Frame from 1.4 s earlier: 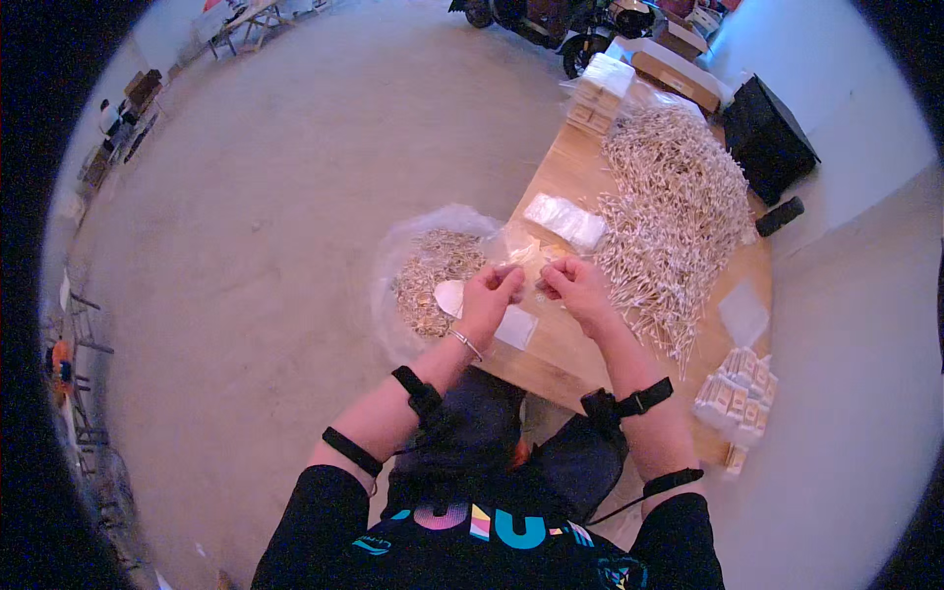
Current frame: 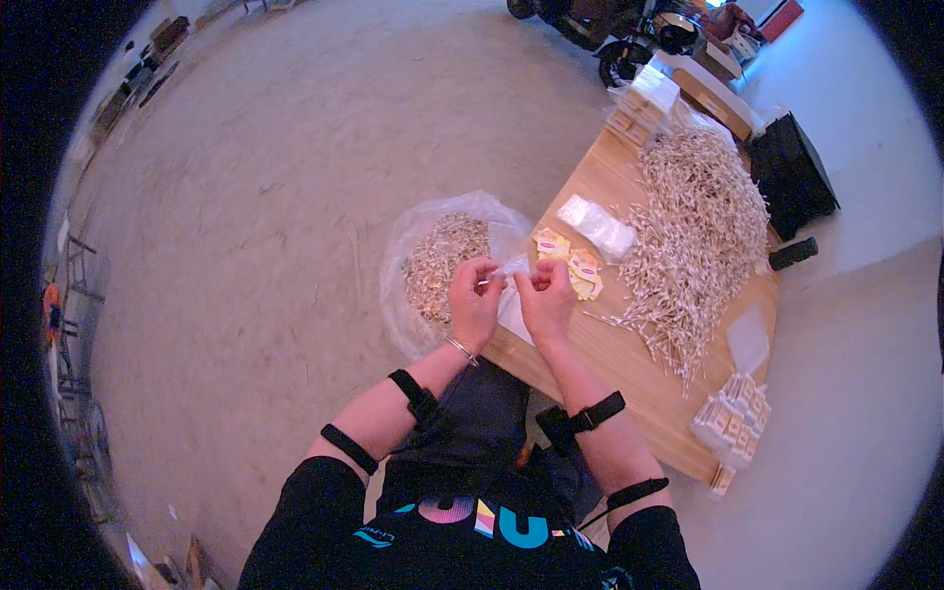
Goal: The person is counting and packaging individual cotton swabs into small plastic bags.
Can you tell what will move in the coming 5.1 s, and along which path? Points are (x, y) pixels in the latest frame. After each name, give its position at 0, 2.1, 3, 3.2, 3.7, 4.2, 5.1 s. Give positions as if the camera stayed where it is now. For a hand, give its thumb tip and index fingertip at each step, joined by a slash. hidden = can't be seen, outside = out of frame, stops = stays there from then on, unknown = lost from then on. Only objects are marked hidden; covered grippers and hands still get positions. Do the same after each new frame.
small clear plastic bag: (510, 274) (467, 280) (487, 287) stops
left hand: (496, 275)/(491, 267) (479, 307)/(478, 316) (568, 342)/(585, 322) (587, 349)/(598, 338) (592, 352)/(600, 349) (595, 353)/(599, 350) (594, 361)/(607, 347)
right hand: (522, 270)/(529, 275) (496, 277)/(497, 277) (599, 340)/(604, 331) (627, 352)/(634, 345) (626, 349)/(635, 339) (652, 351)/(659, 345) (639, 374)/(649, 365)

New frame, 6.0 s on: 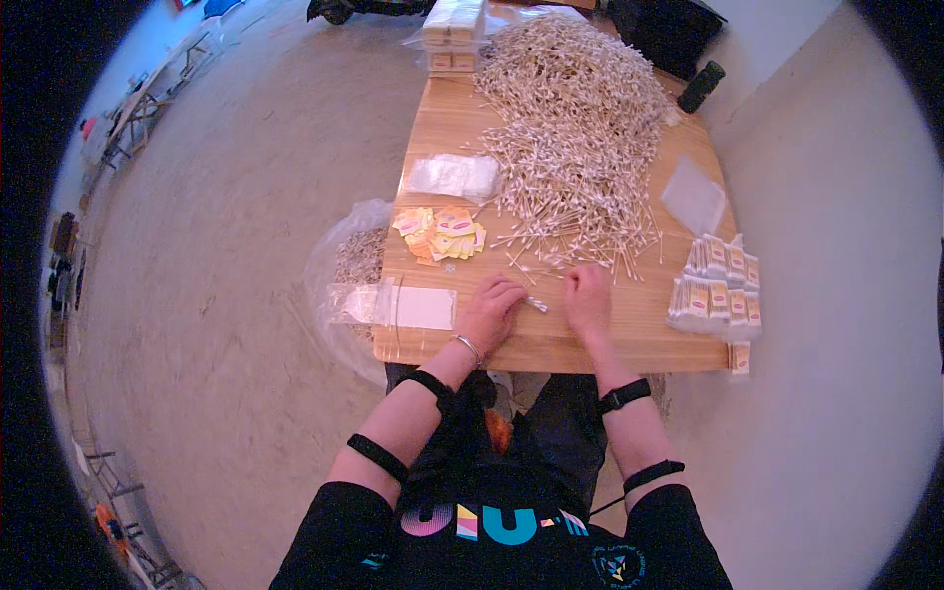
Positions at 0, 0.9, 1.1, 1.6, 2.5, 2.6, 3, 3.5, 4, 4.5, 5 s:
left hand: (518, 302)/(523, 295) (523, 308)/(531, 295) (521, 309)/(529, 296) (524, 306)/(515, 267) (527, 307)/(514, 268) (526, 307)/(514, 268) (526, 305)/(519, 266) (524, 305)/(526, 275) (523, 303)/(528, 295) (523, 307)/(522, 270) (525, 308)/(526, 281)
right hand: (569, 279)/(574, 275) (592, 281)/(593, 273) (568, 276)/(566, 269) (537, 254)/(546, 256) (558, 280)/(563, 270) (548, 290)/(552, 279) (569, 287)/(572, 281) (544, 289)/(544, 280) (596, 289)/(599, 286) (543, 279)/(545, 273) (574, 275)/(574, 273)

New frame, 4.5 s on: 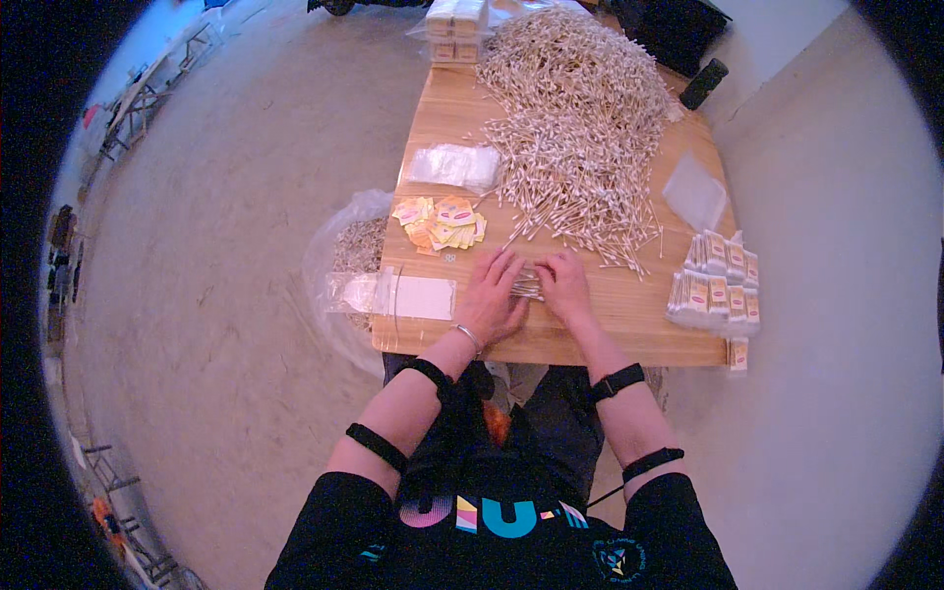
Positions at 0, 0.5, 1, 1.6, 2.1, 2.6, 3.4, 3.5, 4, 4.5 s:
small bunch of cotton swabs: (527, 283) (533, 286) (512, 283) (509, 282) (514, 278) (509, 283) (504, 275) (501, 273) (508, 282) (522, 287)
left hand: (522, 298)/(521, 261) (524, 300)/(526, 272) (496, 278)/(493, 248) (490, 270)/(492, 247) (490, 274)/(494, 248) (489, 272)/(492, 247) (482, 263)/(484, 243) (477, 261)/(479, 241) (489, 264)/(490, 244) (531, 317)/(530, 272)
right hand: (543, 270)/(544, 264) (573, 268)/(573, 265) (511, 302)/(527, 266) (501, 312)/(522, 264) (510, 297)/(538, 250) (502, 311)/(523, 264) (524, 267)/(539, 240) (520, 270)/(531, 241) (521, 289)/(521, 262) (601, 264)/(603, 260)

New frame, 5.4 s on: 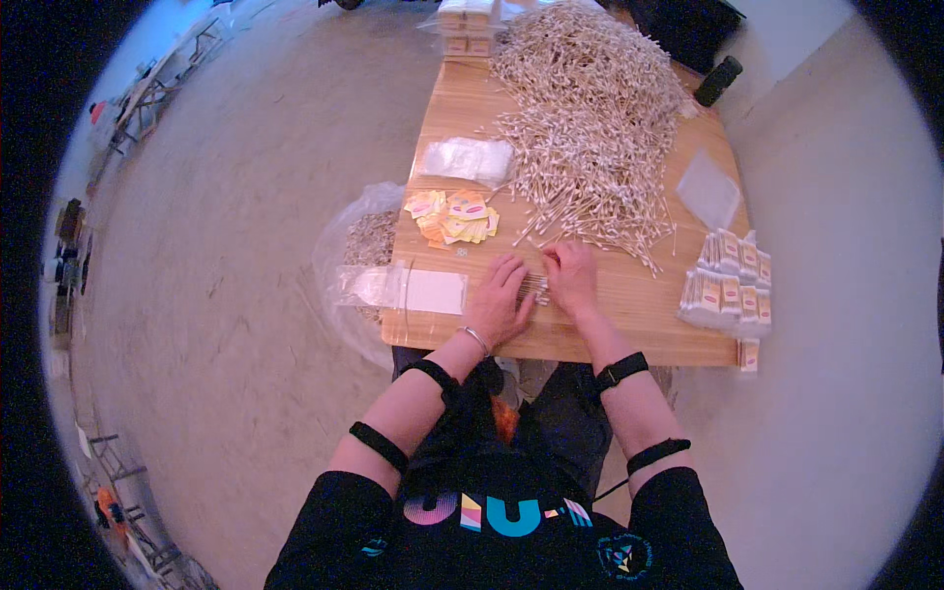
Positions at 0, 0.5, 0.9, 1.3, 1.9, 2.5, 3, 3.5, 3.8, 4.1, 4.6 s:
small bunch of cotton swabs: (531, 288) (535, 286) (518, 279) (522, 284) (508, 280) (516, 283) stops
left hand: (533, 295)/(525, 267) (528, 291)/(519, 255) (506, 280)/(500, 243) (505, 272)/(505, 243) (483, 253)/(489, 238) (473, 253)/(482, 239) (471, 256)/(479, 239) (472, 255)/(479, 239) (474, 255)/(482, 239) (475, 254)/(485, 239) (477, 254)/(490, 240)
right hand: (550, 257)/(551, 251) (579, 252)/(577, 246) (538, 272)/(535, 262) (537, 270)/(549, 240) (500, 307)/(518, 259) (545, 270)/(560, 244) (530, 265)/(536, 242) (531, 268)/(527, 253) (533, 271)/(529, 253) (534, 277)/(534, 252) (541, 270)/(556, 245)

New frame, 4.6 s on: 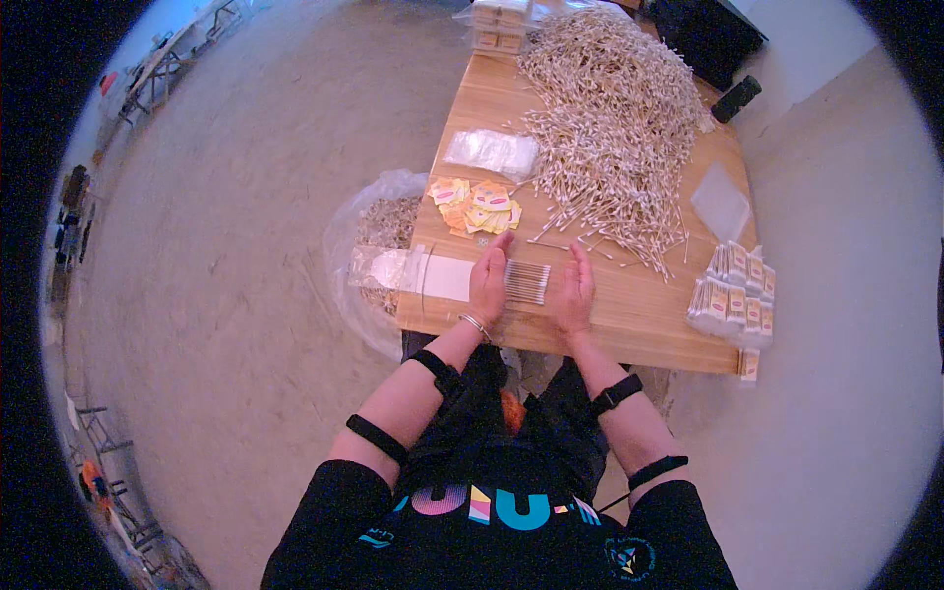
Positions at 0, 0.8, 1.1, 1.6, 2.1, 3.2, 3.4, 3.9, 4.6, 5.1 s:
left hand: (495, 246)/(507, 234) (495, 247)/(505, 234) (492, 247)/(498, 233) (489, 247)/(499, 234) (503, 262)/(504, 243) (516, 334)/(512, 290) (515, 329)/(510, 287) (517, 319)/(510, 280) (513, 310)/(509, 274) (509, 307)/(508, 270)
right hand: (556, 266)/(570, 243) (507, 308)/(532, 261) unknown

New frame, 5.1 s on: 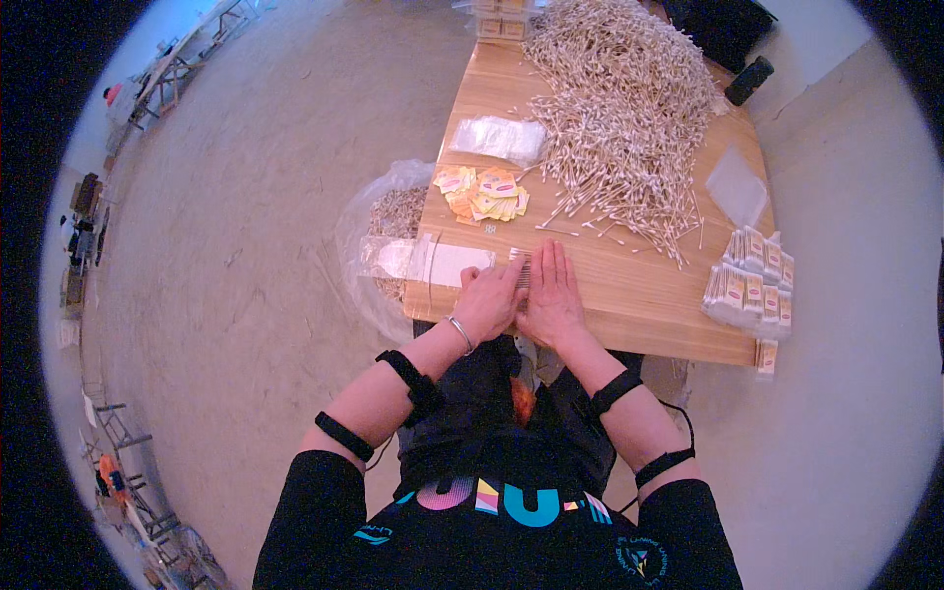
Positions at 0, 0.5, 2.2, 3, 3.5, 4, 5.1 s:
small clear plastic bag: (395, 258) (395, 258) (395, 258) (403, 260) (402, 264) (406, 269) (421, 262)
small bunch of cotton swabs: (527, 268) (528, 269) (476, 263) (438, 261) (423, 264) (409, 268) (426, 262)
left hand: (520, 295)/(519, 257) (521, 289)/(517, 262) (451, 238)/(467, 227) (405, 280)/(413, 235) (405, 270)/(400, 229) (406, 242)/(407, 258) (406, 243)/(403, 260)
right hand: (515, 299)/(541, 249) (514, 300)/(541, 248) (462, 297)/(491, 249) (431, 290)/(458, 242) (406, 294)/(433, 241) (399, 291)/(423, 238) (511, 195)/(531, 189)

